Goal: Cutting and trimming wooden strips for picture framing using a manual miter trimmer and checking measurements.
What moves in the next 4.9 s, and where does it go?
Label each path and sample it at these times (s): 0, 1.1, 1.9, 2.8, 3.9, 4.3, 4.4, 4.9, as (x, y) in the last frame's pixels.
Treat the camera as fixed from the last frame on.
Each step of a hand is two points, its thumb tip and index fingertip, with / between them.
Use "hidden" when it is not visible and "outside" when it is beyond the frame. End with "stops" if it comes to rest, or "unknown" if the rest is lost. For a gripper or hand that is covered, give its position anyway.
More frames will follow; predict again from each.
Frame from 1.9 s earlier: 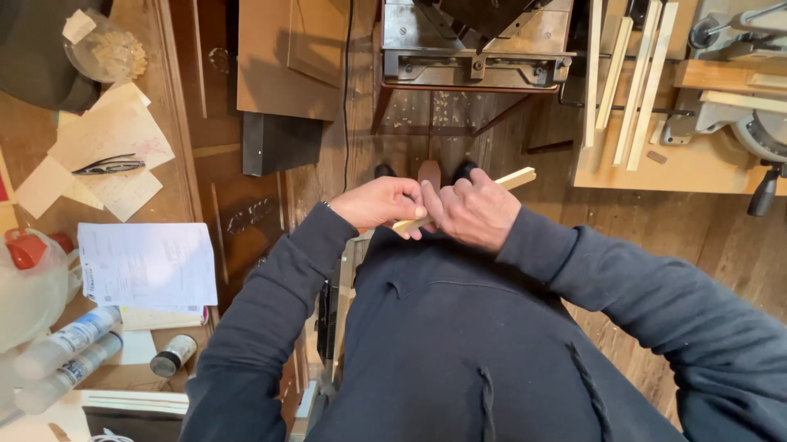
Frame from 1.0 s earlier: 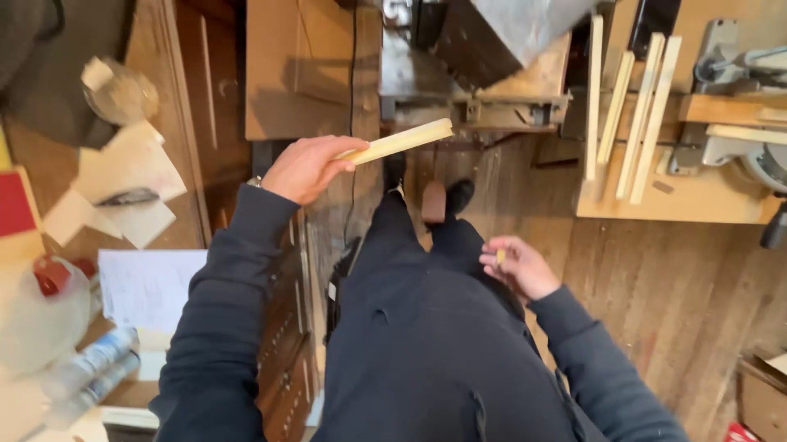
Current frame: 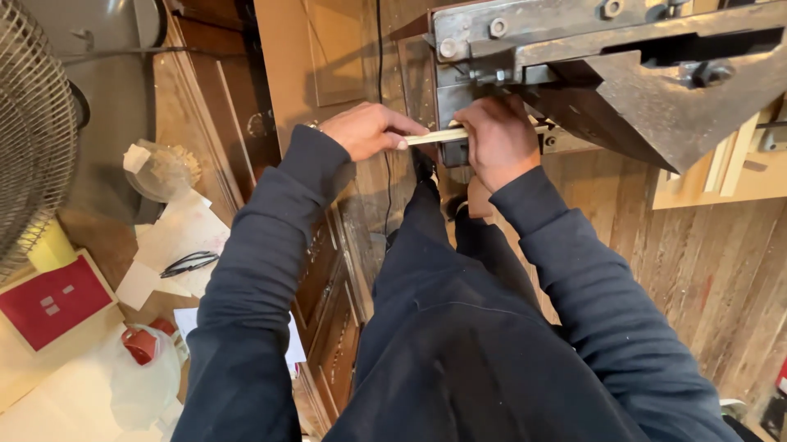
short pale wooden strip: (453, 134) (456, 128) (435, 131) (471, 145) (501, 132) (473, 132) (476, 131) (487, 128)
short pale wooden strip: (453, 136) (455, 132) hidden hidden hidden (473, 136) (475, 134) (486, 130)
left hand: (402, 143)/(425, 130) (404, 136)/(429, 120) (360, 146)/(368, 115) (416, 138)/(421, 131) (469, 138)/(483, 127) (432, 142)/(448, 126) (429, 142)/(448, 127) (440, 139)/(456, 128)
right hand: (469, 123)/(461, 119) (461, 159)/(484, 116) (457, 176)/(498, 111) (477, 182)/(511, 118) (475, 176)/(501, 119) (480, 174)/(505, 117) (480, 174)/(506, 118) (489, 161)/(518, 117)

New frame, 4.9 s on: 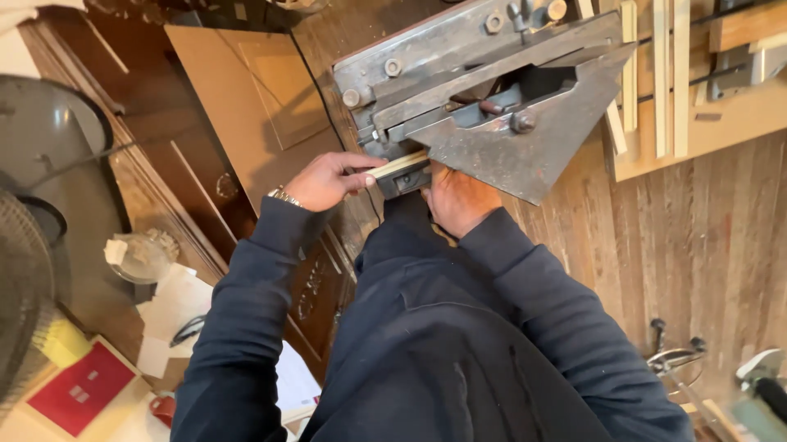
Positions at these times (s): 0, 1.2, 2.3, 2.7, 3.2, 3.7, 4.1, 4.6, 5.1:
short pale wooden strip: (412, 161) (407, 161) (411, 163) (410, 165) (409, 162) (408, 165) (409, 166) (338, 186) (302, 216)
short pale wooden strip: (412, 163) (407, 165) (411, 166) (410, 168) (409, 166) (408, 169) (409, 168) (361, 191) (309, 214)
left hand: (370, 182)/(384, 166) (367, 181)/(381, 165) (369, 186)/(383, 165) (368, 186)/(384, 166) (366, 183)/(384, 163) (369, 183)/(384, 166) (368, 182)/(383, 165) (303, 213)/(319, 195) (297, 260)/(318, 239)
right hand: (423, 191)/(437, 145) (426, 193)/(436, 140) (431, 193)/(439, 138) (430, 193)/(441, 139) (432, 191)/(440, 140) (433, 192)/(441, 141) (431, 193)/(440, 138) (429, 187)/(422, 149) (432, 182)/(433, 181)

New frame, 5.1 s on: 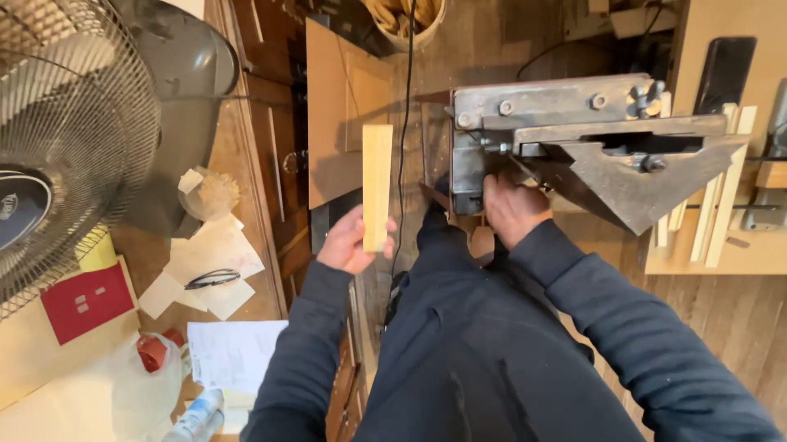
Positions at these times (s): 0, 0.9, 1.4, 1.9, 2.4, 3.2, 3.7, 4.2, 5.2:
short pale wooden strip: (376, 188) (772, 361) (720, 306) (705, 288) (704, 268) (689, 254) (678, 287) (511, 236) (467, 182)
short pale wooden strip: (384, 188) (744, 333) (734, 299) (727, 233) (781, 249) stops
short pale wooden strip: (680, 203) (680, 203) (680, 203) (680, 203) (727, 157) (753, 256) (680, 288) (507, 224) (466, 178)
small pencil: hidden (679, 335) hidden hidden hidden hidden hidden (657, 298) hidden
left hand: (359, 224)/(381, 214) (700, 351)/(747, 326) (683, 334)/(682, 324) (675, 318)/(675, 307) (675, 302)/(675, 293) (664, 289)/(670, 278) (648, 325)/(649, 310) (467, 249)/(473, 242) (425, 190)/(415, 170)
right hand: (497, 198)/(498, 197) (667, 339)/(669, 310) (722, 298)/(712, 301) (726, 233)/(713, 246) (731, 190)/(743, 191) (747, 255)/(724, 245) (678, 301)/(643, 278) (633, 289)/(622, 274) (497, 205)/(497, 186)

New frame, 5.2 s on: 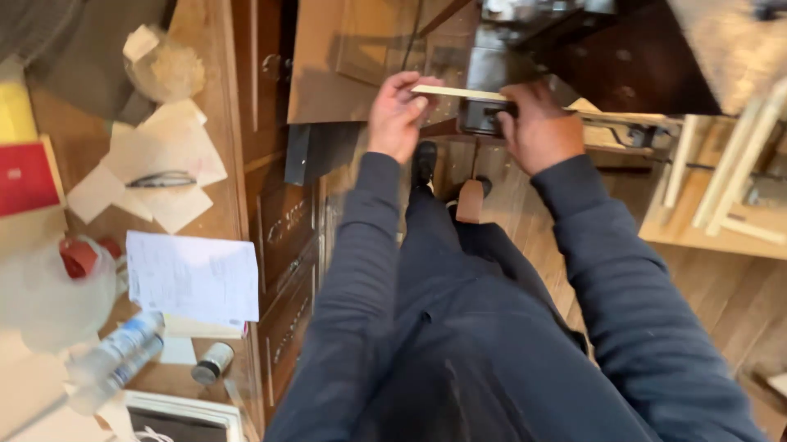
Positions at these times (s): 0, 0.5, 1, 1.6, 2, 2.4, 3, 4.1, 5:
short pale wooden strip: (471, 95) (470, 107) (470, 105) (505, 103) (521, 100) (520, 102) (520, 102) (476, 118) (492, 121)
short pale wooden strip: (471, 92) (475, 100) (474, 98) (500, 106) (508, 112) (506, 115) (504, 115) (477, 119) (494, 116)
left hand: (423, 105)/(416, 81) (424, 109)/(417, 95) (420, 106)/(417, 94) (464, 96)/(477, 95) (471, 95)/(486, 91) (475, 99)/(480, 96) (474, 100)/(482, 95) (439, 121)/(432, 110) (425, 120)/(430, 108)
right hand: (501, 119)/(505, 96) (505, 135)/(507, 112) (500, 134)/(505, 106) (516, 132)/(522, 91) (496, 127)/(510, 87) (503, 129)/(510, 92) (506, 127)/(513, 91) (485, 156)/(502, 113) (497, 162)/(511, 120)

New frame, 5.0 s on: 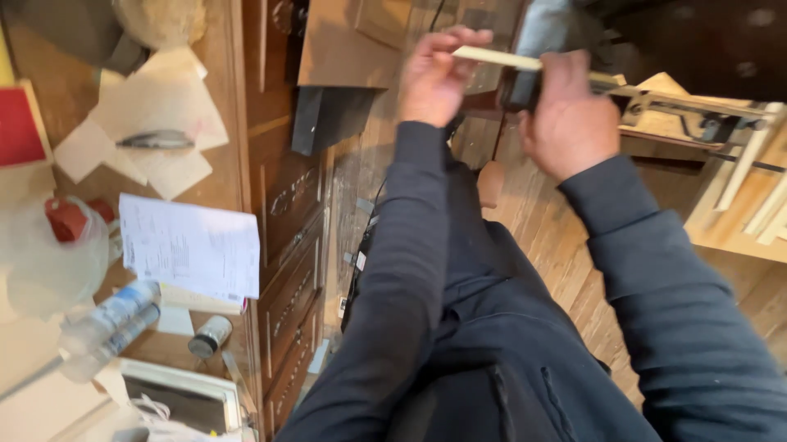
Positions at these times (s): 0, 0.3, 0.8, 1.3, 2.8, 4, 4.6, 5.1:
short pale wooden strip: (523, 61) (584, 29) outside outside (608, 11) (609, 15) (614, 20) (718, 172)
short pale wooden strip: (523, 60) (557, 52) (552, 41) (547, 36) (554, 49) (555, 53) (543, 63) (615, 167)
small pencil: hidden hidden hidden hidden hidden hidden (623, 142) (643, 203)
left hand: (439, 55)/(447, 40) (512, 30)/(520, 24) (508, 39)/(521, 36) (518, 37)/(532, 31) (499, 47)/(517, 38) (491, 45)/(508, 35) (490, 44)/(521, 10) (556, 154)/(592, 128)
right hand: (522, 117)/(548, 61) (540, 101)/(564, 43) (539, 90)/(563, 36) (556, 77)/(570, 37) (548, 91)/(570, 35) (540, 111)/(564, 74) (577, 130)/(596, 90) (630, 198)/(641, 176)

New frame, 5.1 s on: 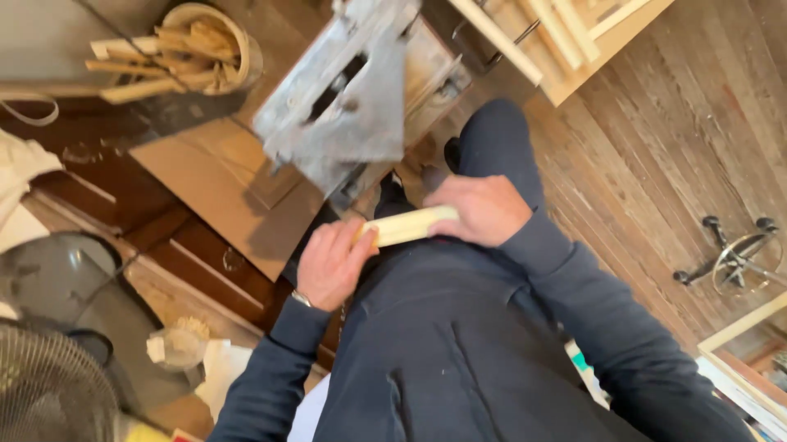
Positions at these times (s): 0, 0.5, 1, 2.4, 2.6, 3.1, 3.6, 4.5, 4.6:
short pale wooden strip: (406, 231) (524, 198) outside outside stops
short pale wooden strip: (619, 16) (619, 16) (619, 16) (619, 16) (619, 16) outside outside outside outside
short pale wooden strip: (406, 221) (518, 195) outside (645, 21) (644, 28) (651, 1) outside outside outside
long pale wooden strip: (572, 22) (572, 22) (572, 22) (572, 22) (572, 22) (572, 22) (572, 22) outside outside
small pencil: (464, 192) (518, 192) (583, 17) hidden hidden hidden hidden (617, 4) (636, 10)
left hand: (373, 248)/(369, 226) (472, 213)/(486, 187) (524, 170)/(505, 142) (525, 169)/(507, 146) (524, 172)/(506, 150) (526, 182)/(510, 160) (505, 222)/(488, 202) (513, 212)/(498, 192) (516, 201)/(502, 180)
right hand: (431, 227)/(428, 204) (512, 218)/(508, 210) (555, 36)/(573, 39) (620, 21)/(619, 32) (625, 26)/(623, 39) outside/(627, 23) outside/(631, 4) (590, 14)/(595, 9) (608, 18)/(611, 13)

